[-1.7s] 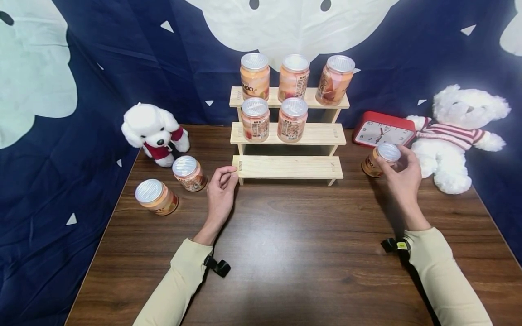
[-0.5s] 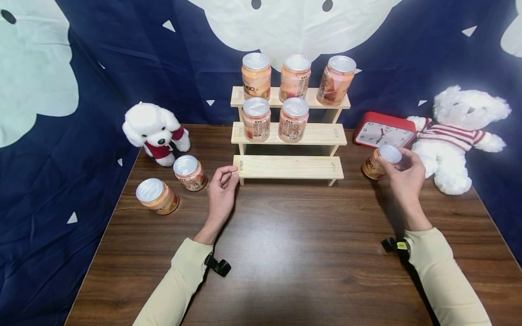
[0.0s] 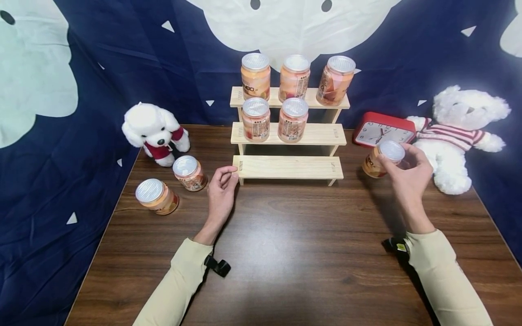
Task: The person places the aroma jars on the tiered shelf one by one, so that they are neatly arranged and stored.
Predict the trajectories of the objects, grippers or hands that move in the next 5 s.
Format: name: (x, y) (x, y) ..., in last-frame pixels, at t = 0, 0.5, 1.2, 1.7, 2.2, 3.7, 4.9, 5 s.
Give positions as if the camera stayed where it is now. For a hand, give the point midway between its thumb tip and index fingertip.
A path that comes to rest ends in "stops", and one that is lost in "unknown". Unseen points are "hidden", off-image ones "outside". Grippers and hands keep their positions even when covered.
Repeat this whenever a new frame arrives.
orange can with silver lid: (382, 159) (378, 156) (363, 147) (352, 139) (341, 133) (331, 121) stops
right hand: (385, 150) (380, 146) (364, 135) (352, 125) (339, 119) (329, 112) stops

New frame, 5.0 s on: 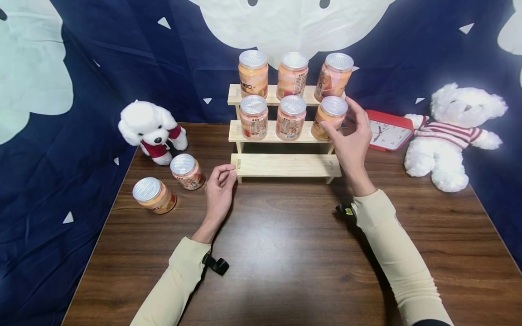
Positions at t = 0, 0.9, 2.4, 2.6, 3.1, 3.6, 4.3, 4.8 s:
left hand: (227, 170) (227, 170) (227, 170) (227, 170) (227, 170) (223, 165) (218, 160) (197, 161)
right hand: (329, 109) (349, 131) (336, 163) stops

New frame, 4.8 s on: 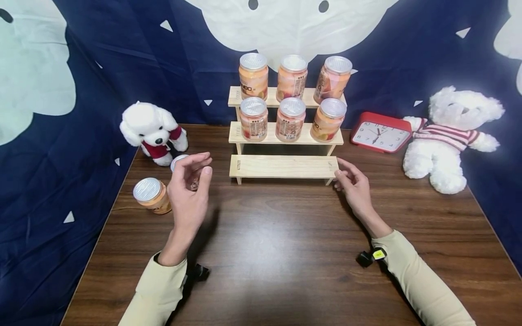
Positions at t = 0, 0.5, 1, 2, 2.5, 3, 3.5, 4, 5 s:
left hand: (197, 161) (156, 165) (138, 171) (141, 182) (142, 186) (142, 185) (135, 186) (127, 185) (148, 177)

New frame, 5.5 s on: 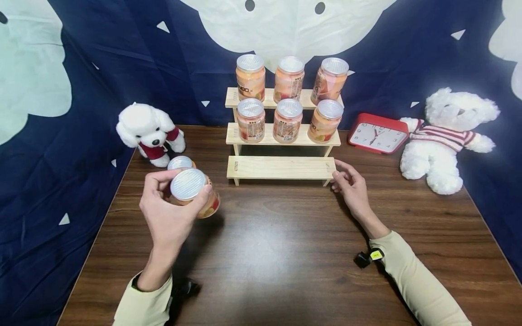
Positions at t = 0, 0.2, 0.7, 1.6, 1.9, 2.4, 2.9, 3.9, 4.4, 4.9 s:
orange can with silver lid: (196, 193) (207, 191) (234, 186) (275, 177) (279, 172) (284, 170) (290, 167) (297, 162) (296, 163) (304, 159)
left hand: (186, 179) (198, 177) (229, 174) (275, 167) (278, 163) (284, 160) (291, 158) (296, 155) (287, 164) (295, 160)

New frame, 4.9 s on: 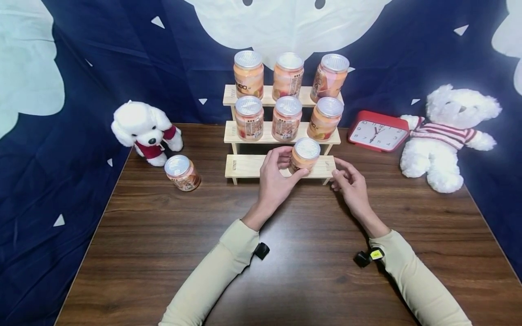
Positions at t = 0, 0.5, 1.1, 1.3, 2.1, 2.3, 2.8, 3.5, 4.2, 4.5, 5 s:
left hand: (294, 159) (300, 157) (300, 157) (298, 159) (269, 164) (255, 164) (232, 159) (201, 154) (177, 158) (172, 162) (170, 166)

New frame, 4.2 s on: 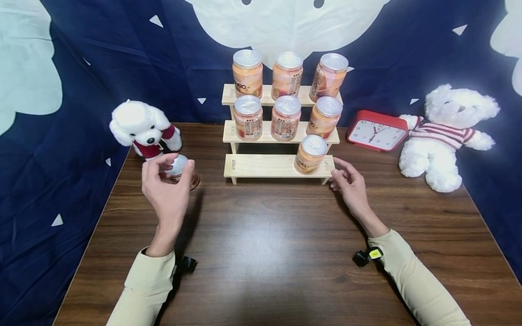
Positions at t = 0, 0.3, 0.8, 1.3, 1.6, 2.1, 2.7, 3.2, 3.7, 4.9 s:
peach-pink can with silver lid: (181, 172) (181, 172) (181, 172) (180, 172) (181, 172) (183, 173) (193, 168) (202, 167) (226, 167) (258, 161)
left hand: (176, 158) (171, 161) (169, 165) (169, 166) (168, 166) (171, 165) (181, 161) (189, 158) (218, 158) (252, 152)

